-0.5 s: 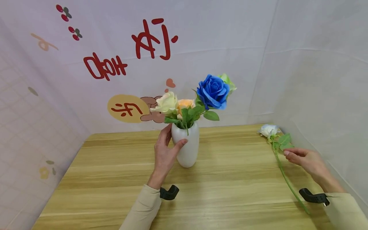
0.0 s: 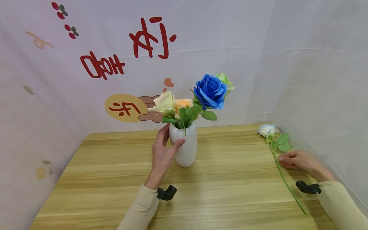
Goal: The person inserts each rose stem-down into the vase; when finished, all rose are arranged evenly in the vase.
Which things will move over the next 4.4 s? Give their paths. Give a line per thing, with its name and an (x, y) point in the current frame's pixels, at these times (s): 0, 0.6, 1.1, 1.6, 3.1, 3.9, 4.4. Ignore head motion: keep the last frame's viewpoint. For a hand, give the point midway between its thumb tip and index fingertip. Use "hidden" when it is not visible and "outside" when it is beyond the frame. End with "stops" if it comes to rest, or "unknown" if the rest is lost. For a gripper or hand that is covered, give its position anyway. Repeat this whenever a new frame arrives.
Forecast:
white rose with pale blue tips: (273, 152) (273, 153) (276, 136) (280, 118) (284, 73) (250, 75) (236, 84)
right hand: (282, 160) (277, 162) (279, 148) (278, 130) (266, 82) (234, 86) (220, 97)

